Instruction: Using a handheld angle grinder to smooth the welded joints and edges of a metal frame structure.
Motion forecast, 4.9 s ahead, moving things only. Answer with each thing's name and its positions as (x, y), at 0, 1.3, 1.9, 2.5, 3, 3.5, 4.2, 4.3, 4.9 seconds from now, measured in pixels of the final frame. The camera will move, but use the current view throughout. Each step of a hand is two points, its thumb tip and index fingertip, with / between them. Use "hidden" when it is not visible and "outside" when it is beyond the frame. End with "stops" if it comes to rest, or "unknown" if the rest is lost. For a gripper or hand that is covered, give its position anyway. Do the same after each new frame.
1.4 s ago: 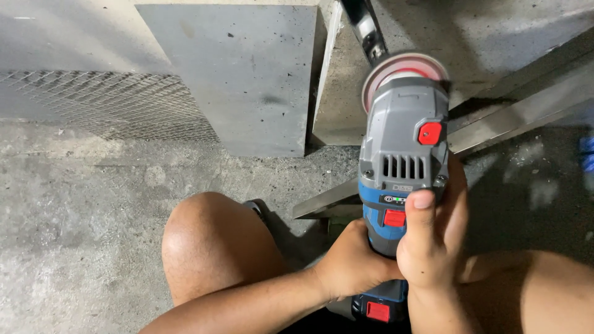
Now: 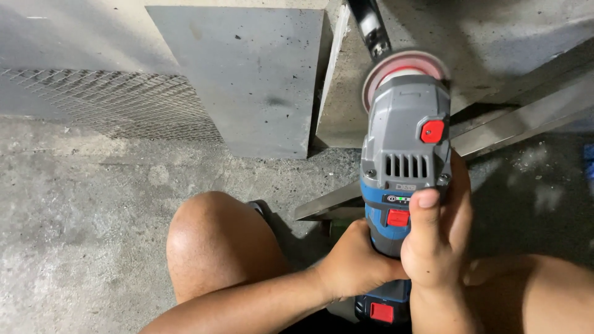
grey and blue cordless angle grinder: (402, 173) (401, 164) (400, 166) (399, 177) (405, 178) (403, 178) (408, 171) (409, 169) (403, 158)
left hand: (413, 270)/(415, 236) (407, 263)/(410, 227) (409, 264)/(411, 234) (407, 271)/(410, 239) (408, 275)/(411, 239) (407, 274)/(411, 238) (411, 272)/(412, 233) (409, 270)/(411, 231) (404, 266)/(404, 221)
right hand: (425, 193)/(427, 141) (422, 184)/(423, 131) (421, 186)/(423, 135) (419, 194)/(416, 148) (424, 197)/(424, 153) (423, 198)/(425, 154) (430, 191)/(433, 139) (430, 189)/(432, 138) (425, 179)/(423, 124)

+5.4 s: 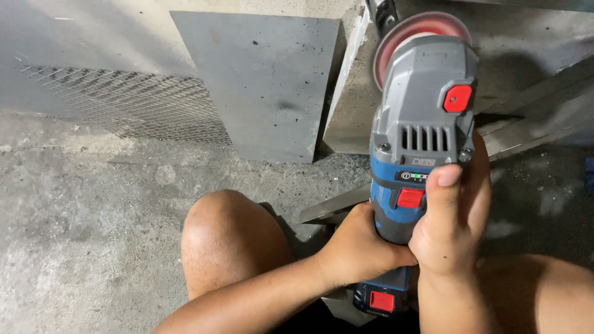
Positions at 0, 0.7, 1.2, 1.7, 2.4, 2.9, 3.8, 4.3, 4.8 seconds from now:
grey and blue cordless angle grinder: (420, 149) (423, 168) (424, 171) (414, 163) (411, 166) (408, 164) (408, 161) (407, 162) (417, 180)
left hand: (415, 258)/(413, 216) (418, 267)/(418, 232) (414, 269)/(414, 234) (415, 260)/(414, 224) (415, 261)/(413, 225) (416, 259)/(414, 228) (416, 259)/(414, 230) (417, 260)/(414, 226) (416, 276)/(415, 242)
right hand: (447, 169)/(441, 114) (448, 185)/(444, 140) (448, 188)/(441, 146) (432, 181)/(440, 133) (432, 184)/(436, 139) (429, 180)/(430, 136) (430, 179)/(429, 135) (432, 181)/(432, 133) (442, 199)/(440, 158)

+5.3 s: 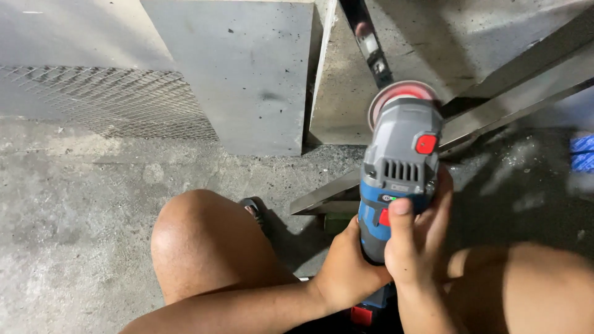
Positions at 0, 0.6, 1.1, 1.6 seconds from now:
grey and blue cordless angle grinder: (397, 178) (393, 222) (394, 240) (391, 244)
left hand: (397, 268)/(382, 222) (391, 304)/(377, 263) (399, 326)/(382, 286) (400, 329)/(382, 290)
right hand: (396, 203)/(419, 157) (362, 243)/(406, 209) (367, 268)/(407, 233) (366, 273)/(404, 238)

